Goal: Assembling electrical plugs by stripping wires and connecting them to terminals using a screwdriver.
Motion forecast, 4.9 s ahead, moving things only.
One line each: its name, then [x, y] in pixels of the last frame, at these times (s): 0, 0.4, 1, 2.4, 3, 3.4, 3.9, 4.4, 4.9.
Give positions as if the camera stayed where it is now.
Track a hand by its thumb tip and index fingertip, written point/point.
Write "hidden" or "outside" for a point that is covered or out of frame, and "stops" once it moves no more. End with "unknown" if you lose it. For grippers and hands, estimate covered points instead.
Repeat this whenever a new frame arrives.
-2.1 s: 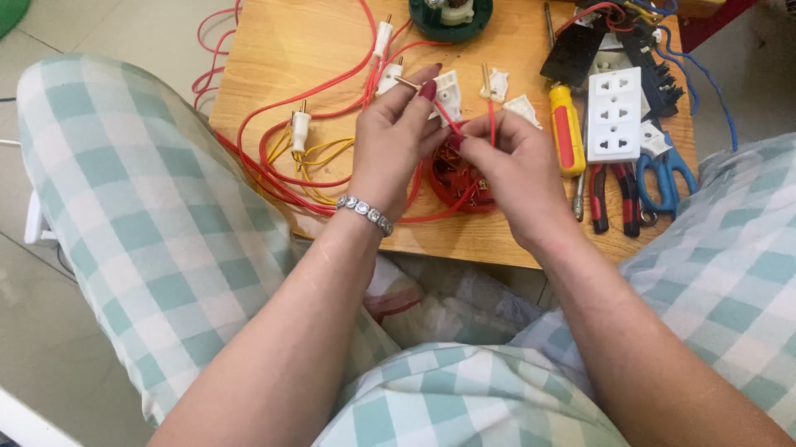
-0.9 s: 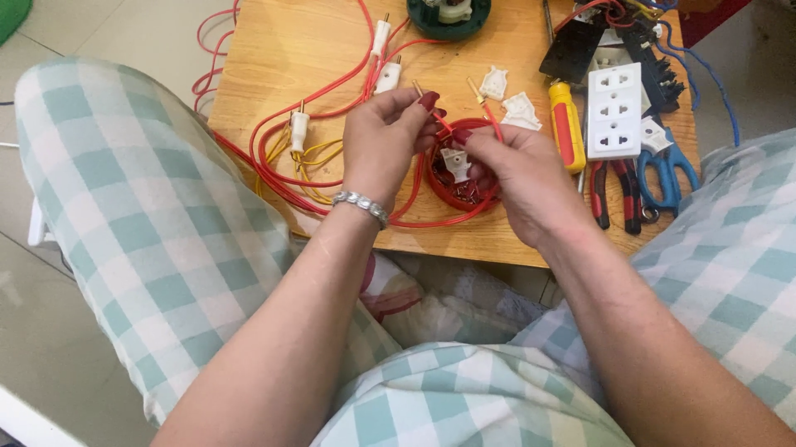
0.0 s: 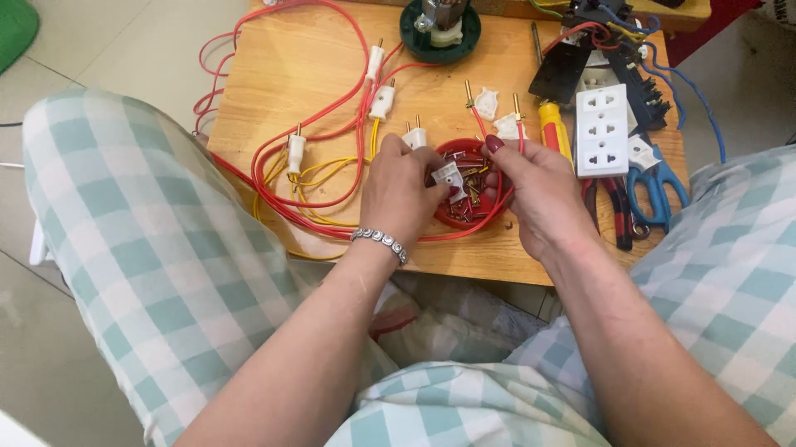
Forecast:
red cable with brass pins: [498, 207] [494, 205] [479, 221] stops
white plug housing half: [449, 180] [437, 149] [439, 140] [436, 134] [438, 133] [449, 129] [451, 125] [448, 126] [467, 121]
left hand: [443, 189]/[440, 167] [433, 135]/[429, 126] [431, 139]/[423, 110] [415, 132]/[426, 112] [419, 128]/[431, 112] [435, 126]/[434, 113] [440, 120]/[439, 106] [437, 118]/[434, 102] [447, 126]/[448, 90]
right hand: [490, 144]/[488, 149] [480, 136]/[479, 146] [459, 154]/[459, 161] [464, 161]/[463, 161] [463, 161]/[454, 152] [456, 143]/[455, 156] [463, 138]/[455, 155] [460, 144]/[453, 156] [471, 145]/[467, 145]

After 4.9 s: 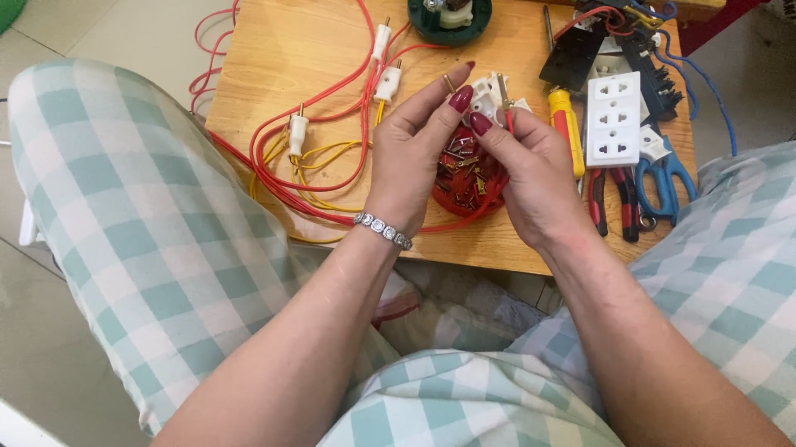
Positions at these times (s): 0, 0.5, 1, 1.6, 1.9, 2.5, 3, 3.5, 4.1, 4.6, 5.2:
red cable with brass pins: [485, 209] [482, 210] [484, 211] [480, 191] [489, 195] [493, 178] [483, 202] stops
white plug housing half: [485, 99] [484, 98] [470, 105] [433, 102] [439, 98] [431, 99] [456, 104] [459, 105] [460, 102] [461, 106] [456, 114]
left hand: [461, 105]/[463, 68] [461, 104]/[473, 90] [466, 109]/[474, 90] [425, 95]/[429, 79] [434, 94]/[438, 72] [424, 94]/[426, 76] [446, 101]/[448, 76] [449, 102]/[456, 76] [452, 103]/[457, 70] [454, 107]/[459, 71] [454, 93]/[446, 81]
right hand: [485, 127]/[481, 127] [484, 126]/[477, 127] [476, 131]/[472, 141] [501, 128]/[498, 115] [497, 126]/[486, 117] [550, 97]/[542, 92] [499, 118]/[483, 128] [499, 123]/[485, 135] [502, 126]/[487, 131] [498, 129]/[481, 134] [487, 128]/[478, 137]

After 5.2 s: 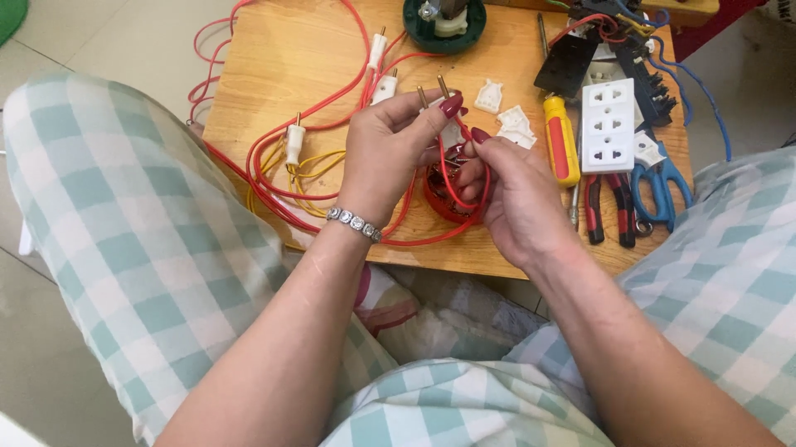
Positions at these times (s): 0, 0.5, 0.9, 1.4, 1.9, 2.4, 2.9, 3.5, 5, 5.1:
red cable with brass pins: [475, 215] [459, 220] [458, 219] [456, 219] [459, 214] [462, 214] [454, 223] [461, 210] stops
white plug housing half: [449, 125] [437, 134] [439, 132] [433, 130] [439, 127] [435, 130] [430, 133] [442, 124] [439, 131] [436, 130]
left hand: [447, 106]/[439, 94] [428, 102]/[420, 103] [433, 103]/[432, 107] [420, 108]/[430, 106] [424, 111]/[431, 102] [418, 113]/[427, 107] [413, 119]/[424, 118] [426, 111]/[432, 103] [424, 120]/[428, 111] [422, 118]/[427, 109]
right hand: [480, 139]/[472, 147] [436, 165]/[472, 140] [457, 145]/[463, 128] [450, 153]/[457, 140] [466, 151]/[463, 144] [461, 149]/[452, 133] [454, 154]/[442, 141] [461, 148]/[458, 141] [459, 153]/[447, 141] [452, 147]/[440, 142]

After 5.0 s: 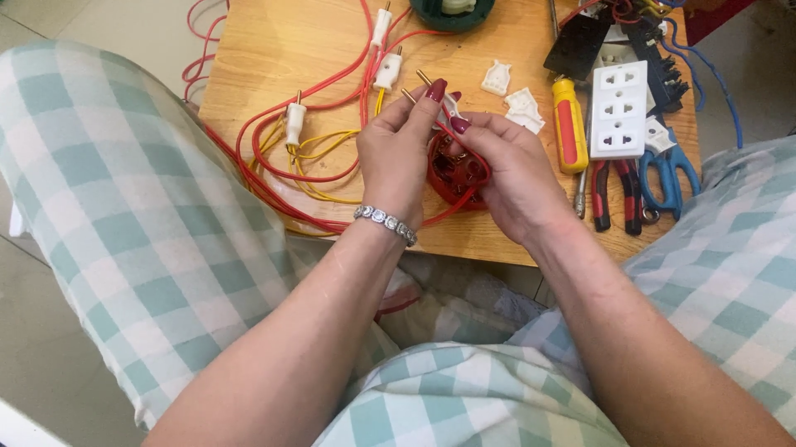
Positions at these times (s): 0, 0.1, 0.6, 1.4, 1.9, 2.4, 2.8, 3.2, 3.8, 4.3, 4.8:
white plug housing half: [448, 110] [444, 109] [447, 112] [444, 114] [453, 111] [450, 115] [454, 113] [454, 112] [455, 116] [451, 117] [435, 133]
left hand: [433, 98]/[437, 89] [432, 96]/[435, 87] [426, 98]/[438, 91] [428, 94]/[426, 96] [454, 88]/[448, 77] [439, 89]/[432, 84] [452, 87]/[441, 84] [452, 98]/[452, 92] [453, 103]/[458, 101] [449, 100]/[451, 107] [440, 117]/[431, 109]
right hand: [468, 135]/[456, 122] [462, 128]/[448, 123] [454, 139]/[450, 120] [453, 130]/[444, 122] [464, 123]/[454, 121] [462, 125]/[457, 124] [462, 129]/[458, 123] [475, 128]/[458, 126] [467, 129]/[455, 140] [461, 137]/[442, 146] [518, 126]/[507, 124]

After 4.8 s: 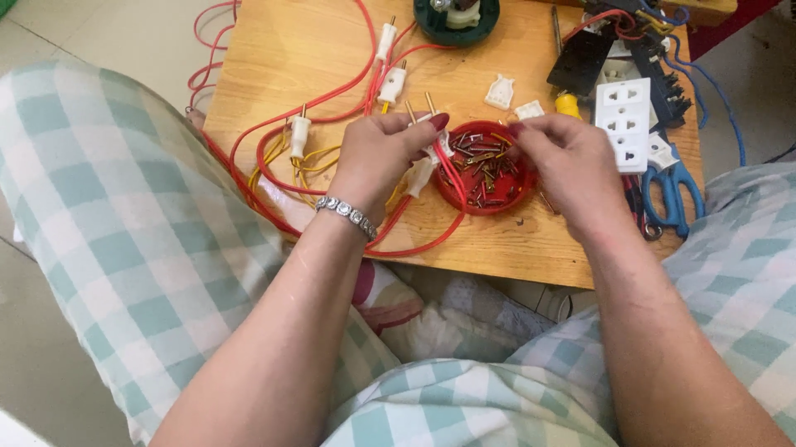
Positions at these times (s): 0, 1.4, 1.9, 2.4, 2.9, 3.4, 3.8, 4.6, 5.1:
left hand: [442, 131]/[433, 121] [431, 145]/[426, 137] [441, 148]/[434, 141] [433, 146]/[428, 137] stops
right hand: [518, 139]/[508, 136] [494, 150]/[484, 136] [490, 143]/[475, 132] [489, 148]/[478, 140] [490, 152]/[482, 144] [489, 152]/[481, 135] [487, 152]/[481, 134] [488, 154]/[485, 149] [486, 153]/[485, 140]

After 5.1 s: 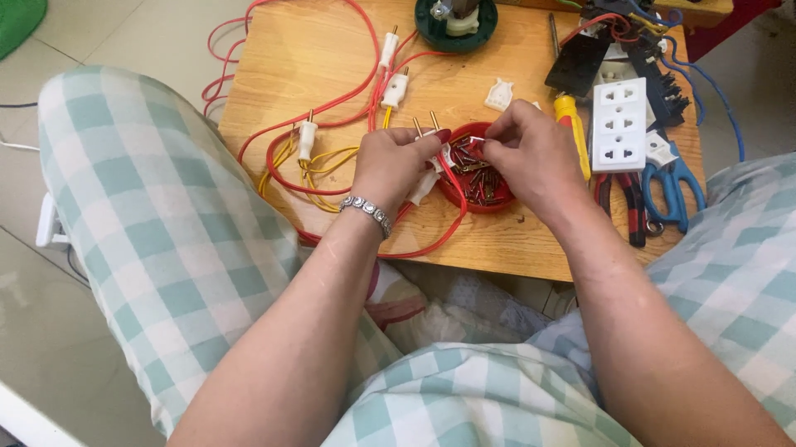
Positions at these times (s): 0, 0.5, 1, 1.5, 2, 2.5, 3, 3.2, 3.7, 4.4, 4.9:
small white cord clamp: [476, 139] [465, 139] [459, 141] [465, 140] [469, 139] [475, 128] [457, 140] [456, 142] [447, 155] [462, 146] [467, 140]
left hand: [435, 146]/[428, 138] [438, 143]/[431, 136] [444, 143]/[434, 139] [452, 143]/[442, 136] [450, 145]/[444, 137] [442, 139]/[436, 132] [443, 136]/[436, 128] [441, 135]/[434, 126] [439, 139]/[434, 131] stops
right hand: [490, 153]/[489, 140] [482, 156]/[466, 139] [480, 153]/[464, 138] [473, 147]/[471, 135] [476, 155]/[474, 140] [482, 145]/[482, 130] [463, 154]/[463, 142] [468, 156]/[462, 144] [466, 164]/[456, 157] [472, 160]/[469, 145] [479, 155]/[477, 137]

